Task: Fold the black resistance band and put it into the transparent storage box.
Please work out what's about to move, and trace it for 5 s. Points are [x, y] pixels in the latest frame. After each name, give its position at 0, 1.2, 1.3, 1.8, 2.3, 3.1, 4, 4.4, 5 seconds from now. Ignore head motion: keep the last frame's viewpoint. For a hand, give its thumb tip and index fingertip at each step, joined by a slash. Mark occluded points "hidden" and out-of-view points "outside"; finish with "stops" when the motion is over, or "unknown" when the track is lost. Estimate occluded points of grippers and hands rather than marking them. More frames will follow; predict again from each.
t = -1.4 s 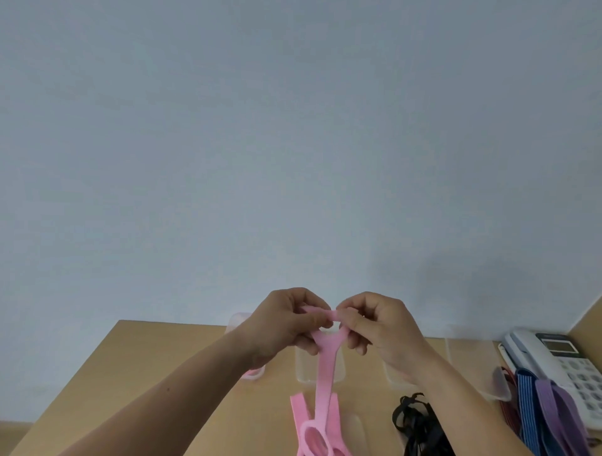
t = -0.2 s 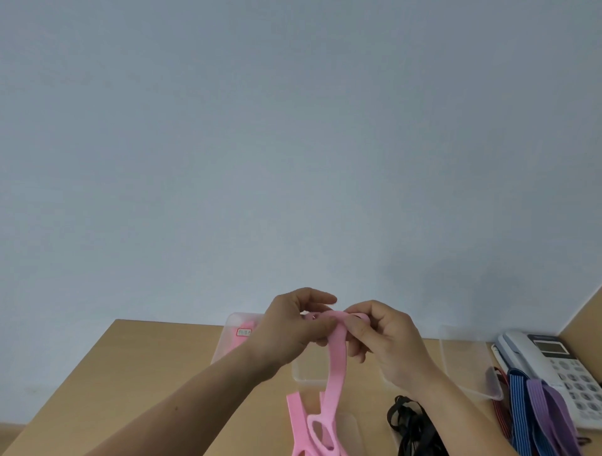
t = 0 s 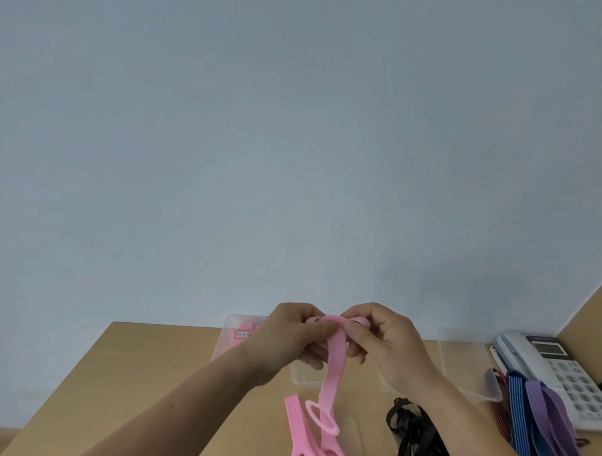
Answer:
left hand: [335, 325]/[332, 335] [335, 319]/[329, 309] [333, 321]/[328, 320] [334, 317]/[327, 325] [337, 326]/[329, 314] [340, 331]/[333, 322] [335, 324]/[329, 327] [341, 337]/[334, 319] [341, 333]/[333, 336]
right hand: [345, 323]/[341, 322] [337, 315]/[338, 316] [337, 321]/[336, 317] [334, 326]/[334, 318] [340, 322]/[335, 321] [341, 329]/[339, 319] [336, 335]/[333, 320] [343, 323]/[336, 326] [339, 342]/[342, 324]

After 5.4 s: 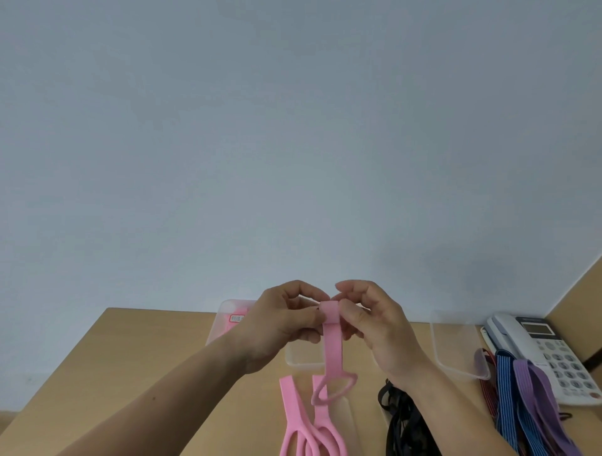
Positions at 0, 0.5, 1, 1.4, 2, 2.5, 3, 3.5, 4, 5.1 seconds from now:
narrow pink figure-eight resistance band: [332, 338] [335, 348] [332, 350] [335, 335] [337, 346] [339, 326] [333, 320] [331, 327] [333, 328] [339, 352]
left hand: [327, 319]/[327, 306] [329, 327]/[321, 320] [334, 318]/[326, 313] [334, 331]/[328, 306] [333, 325]/[335, 334] [332, 340]/[334, 307] [327, 344]/[328, 325] [330, 338]/[325, 319] [331, 340]/[334, 301] [329, 351]/[326, 352]
right hand: [337, 305]/[334, 295] [332, 308]/[330, 308] [333, 331]/[331, 309] [335, 310]/[333, 318] [333, 335]/[339, 313] [345, 307]/[341, 314] [329, 326]/[337, 311] [333, 344]/[335, 317] [333, 323]/[333, 311] [336, 363]/[336, 349]

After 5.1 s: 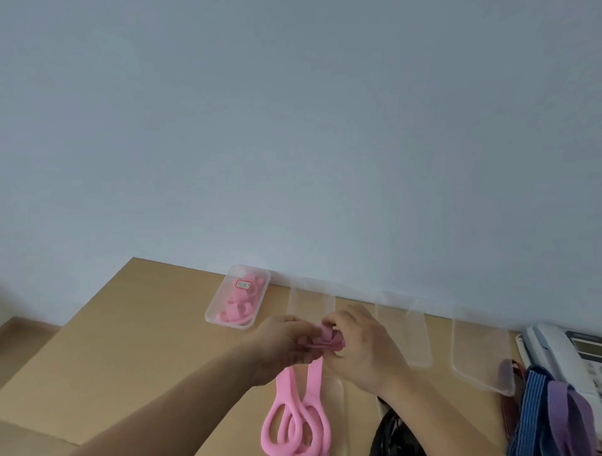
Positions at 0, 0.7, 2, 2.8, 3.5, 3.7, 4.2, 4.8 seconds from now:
narrow pink figure-eight resistance band: [329, 338] [302, 299] [301, 301] [312, 303] [312, 303] [312, 303] [312, 303] hidden
wide pink figure-eight resistance band: [287, 395] [287, 395] [287, 395] [287, 395] [289, 399] [290, 400] [291, 362] [304, 354]
left hand: [319, 336]/[316, 336] [284, 309]/[284, 309] [287, 311]/[289, 302] [284, 323]/[290, 313] [273, 365]/[283, 360] [273, 370]/[284, 363] [276, 360]/[292, 341] [297, 280]/[305, 304]
right hand: [324, 350]/[327, 336] [300, 298]/[307, 300] [311, 302]/[313, 301] [302, 316]/[302, 315] [293, 408]/[300, 401] [298, 410]/[303, 405] [305, 360]/[307, 366] [319, 279]/[313, 278]

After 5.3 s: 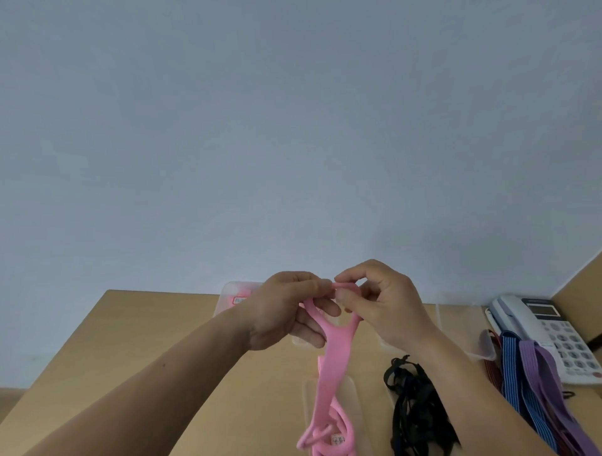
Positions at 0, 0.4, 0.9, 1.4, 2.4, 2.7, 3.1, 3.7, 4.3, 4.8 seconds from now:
wide pink figure-eight resistance band: [336, 357] [338, 352] [352, 360] [345, 344] [345, 351] [346, 344] [344, 334] [347, 342] [340, 330] [344, 332]
left hand: [331, 286]/[337, 303] [338, 310]/[339, 306] [348, 311]/[359, 312] [347, 302]/[344, 298] [347, 293]/[349, 304] [353, 305]/[350, 299] [351, 306]/[351, 294] [349, 311]/[350, 295] [344, 304]/[347, 293] [351, 303]/[339, 291]
right hand: [339, 291]/[337, 285] [350, 294]/[350, 298] [358, 296]/[357, 297] [361, 296]/[363, 285] [356, 302]/[358, 294] [359, 302]/[363, 286] [361, 292]/[355, 293] [354, 299]/[353, 288] [356, 287]/[353, 280] [351, 289]/[356, 292]

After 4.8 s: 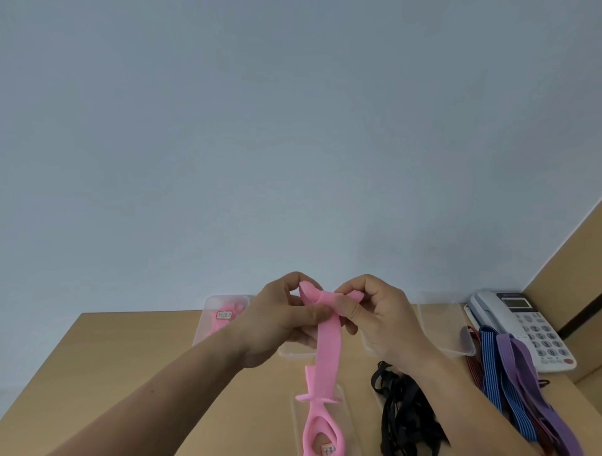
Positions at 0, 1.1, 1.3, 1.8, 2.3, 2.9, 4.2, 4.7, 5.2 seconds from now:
wide pink figure-eight resistance band: [328, 340] [319, 332] [318, 334] [318, 331] [328, 327] [322, 320] [329, 323] [332, 321] [325, 317]
left hand: [330, 312]/[319, 301] [316, 304]/[309, 303] [317, 308]/[311, 304] [323, 299]/[319, 288] [319, 316]/[318, 302] [321, 311]/[316, 295] [326, 306]/[322, 287] [325, 322]/[320, 304] [322, 325]/[325, 301]
right hand: [331, 298]/[336, 300] [319, 297]/[321, 284] [318, 298]/[318, 284] [320, 293]/[321, 286] [325, 310]/[326, 286] [323, 286]/[323, 301] [326, 284]/[326, 291] [325, 310]/[329, 286] [329, 291]/[324, 300]

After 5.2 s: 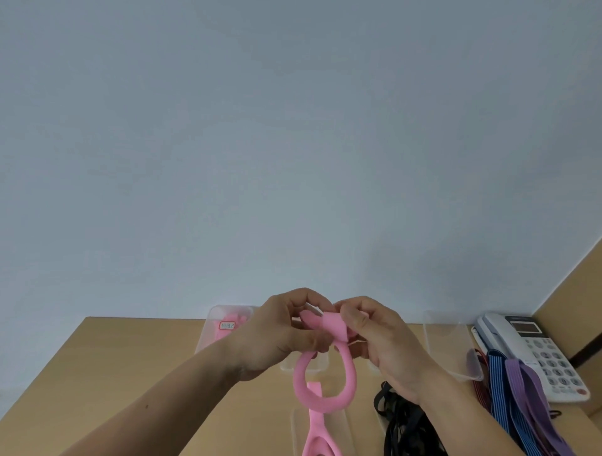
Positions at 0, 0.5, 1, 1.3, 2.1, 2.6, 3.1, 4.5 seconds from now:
wide pink figure-eight resistance band: [332, 334] [326, 330] [326, 334] [323, 332] [331, 318] [336, 307] [330, 303] [301, 334]
left hand: [329, 342]/[331, 317] [325, 350]/[321, 328] [323, 333]/[322, 325] [327, 337]/[321, 317] [317, 322]/[325, 297] [322, 311]/[320, 308] [311, 309]/[314, 307] [299, 335]/[305, 319]
right hand: [337, 308]/[331, 316] [327, 327]/[330, 313] [321, 351]/[327, 315] [332, 315]/[325, 317] [331, 322]/[333, 303] [343, 300]/[337, 295] [337, 298]/[335, 288] [302, 357]/[304, 324]

